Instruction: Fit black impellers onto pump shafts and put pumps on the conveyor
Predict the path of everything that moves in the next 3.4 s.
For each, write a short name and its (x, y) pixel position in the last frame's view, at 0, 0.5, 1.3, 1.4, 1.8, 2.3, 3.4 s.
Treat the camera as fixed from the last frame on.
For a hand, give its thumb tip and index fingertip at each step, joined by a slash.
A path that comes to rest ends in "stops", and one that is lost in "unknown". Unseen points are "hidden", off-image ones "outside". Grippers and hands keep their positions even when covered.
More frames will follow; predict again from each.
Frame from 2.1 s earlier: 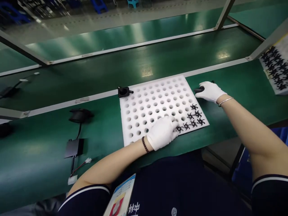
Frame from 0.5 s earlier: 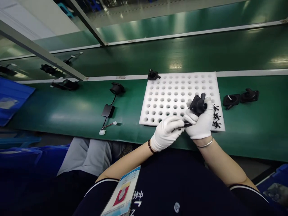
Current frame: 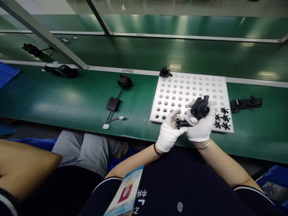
black pump cover with white shaft: (200, 107) (187, 107) (226, 129) (220, 129) (215, 125) (197, 117) (207, 102)
black impeller rotor: (181, 124) (166, 120) (196, 126) (196, 124) (195, 123) (184, 119) hidden
left hand: (190, 126)/(180, 112) (172, 124)/(170, 109) (199, 131)/(199, 121) (200, 130)/(199, 122) (198, 129)/(198, 121) (184, 123)/(187, 114) (136, 81)/(124, 72)
right hand: (215, 98)/(193, 106) (196, 106)/(184, 105) (235, 124)/(220, 130) (229, 124)/(217, 132) (221, 120)/(205, 124) (200, 112)/(185, 112) (211, 95)/(201, 95)

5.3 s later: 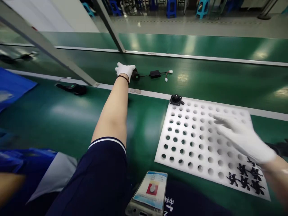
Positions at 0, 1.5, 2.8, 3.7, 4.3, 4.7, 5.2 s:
black pump cover with fitted impeller: (176, 100) (150, 148) hidden hidden hidden hidden hidden
black pump body with cable and control box: hidden (144, 143) (223, 76) (149, 143) stops
black pump cover with white shaft: (274, 156) (274, 156) (274, 156) (273, 158) outside hidden hidden
black impeller rotor: (233, 179) (233, 179) (233, 179) (230, 176) (258, 184) (231, 178) (226, 181)
right hand: (219, 125)/(216, 114) (164, 146)/(124, 150) (230, 89)/(231, 86) (261, 157)/(261, 145) outside outside outside/(276, 169)

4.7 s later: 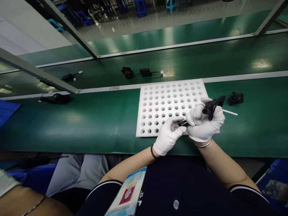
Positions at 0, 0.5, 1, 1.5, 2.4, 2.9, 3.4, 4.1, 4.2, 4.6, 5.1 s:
black pump cover with white shaft: (213, 107) (198, 101) (192, 104) (193, 102) (188, 110) (184, 120) (178, 123) (182, 124) (178, 124) (181, 119) (184, 113)
black impeller rotor: (183, 122) (181, 126) (179, 129) (180, 125) (171, 121) (173, 122) (172, 121) (174, 122) (174, 123) hidden hidden
left hand: (189, 130)/(183, 118) (175, 121)/(180, 126) (174, 118)/(180, 129) (179, 129)/(175, 121) (170, 124)/(174, 113) (169, 123)/(174, 113) (167, 122)/(172, 111) (170, 124)/(176, 113) (171, 124)/(178, 114) (179, 133)/(176, 110) (119, 101)/(111, 96)
right hand: (218, 102)/(207, 101) (200, 97)/(188, 98) (191, 100)/(182, 102) (196, 94)/(187, 99) (187, 111)/(186, 97) (173, 127)/(177, 110) (170, 131)/(169, 112) (170, 132)/(171, 113) (168, 131)/(169, 114) (186, 106)/(177, 112) (182, 102)/(171, 109)

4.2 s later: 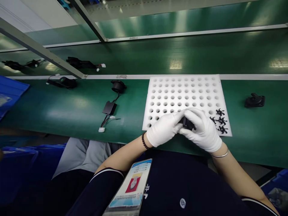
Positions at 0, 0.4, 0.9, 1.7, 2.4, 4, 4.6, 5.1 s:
black pump cover with white shaft: (189, 123) (191, 118) (196, 111) (129, 88) hidden (144, 58) stops
black impeller rotor: (182, 121) hidden hidden (124, 90) hidden hidden hidden hidden
black pump body with cable and control box: (118, 87) (118, 87) (119, 86) (92, 99) outside (148, 61) stops
black pump cover with white shaft: (255, 101) (255, 101) (255, 101) (255, 101) (255, 101) (280, 117) (249, 114) (250, 115)
left hand: (183, 123)/(190, 112) (190, 133)/(190, 108) (126, 91)/(118, 85) (121, 105)/(125, 91) outside (211, 120)/(208, 123) (205, 119)/(201, 120) (205, 120)/(203, 123)
right hand: (180, 131)/(183, 112) (202, 106)/(190, 110) (198, 100)/(184, 107) (124, 92)/(126, 77) (164, 62)/(165, 65) outside/(281, 107) (261, 115)/(251, 107) (260, 116)/(253, 108)

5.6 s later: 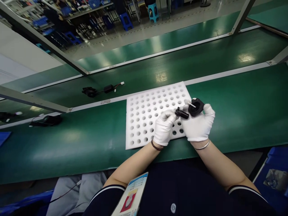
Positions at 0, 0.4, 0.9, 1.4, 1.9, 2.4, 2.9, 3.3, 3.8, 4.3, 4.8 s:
black pump cover with white shaft: (196, 107) (189, 107) (184, 97) (167, 108) (166, 107) (160, 118) (160, 121) (166, 118) (167, 114) (163, 118) (158, 121)
black impeller rotor: (182, 113) (171, 126) (155, 126) (155, 128) (150, 127) (143, 124) (143, 123) (148, 125) (159, 115) (153, 119) (146, 123)
left hand: (175, 115)/(173, 118) (179, 127)/(177, 119) (159, 122)/(165, 124) (168, 129)/(164, 121) (168, 129)/(161, 122) (155, 124)/(156, 116) (154, 123)/(158, 115) (158, 127)/(159, 115) (161, 136)/(156, 116) (159, 134)/(147, 113) (146, 132)/(137, 116)
right hand: (207, 102)/(198, 101) (194, 109)/(197, 94) (192, 90)/(184, 89) (173, 103)/(168, 102) (174, 99)/(167, 99) (156, 132)/(158, 106) (156, 132)/(155, 110) (156, 129)/(160, 110) (174, 103)/(163, 111) unknown

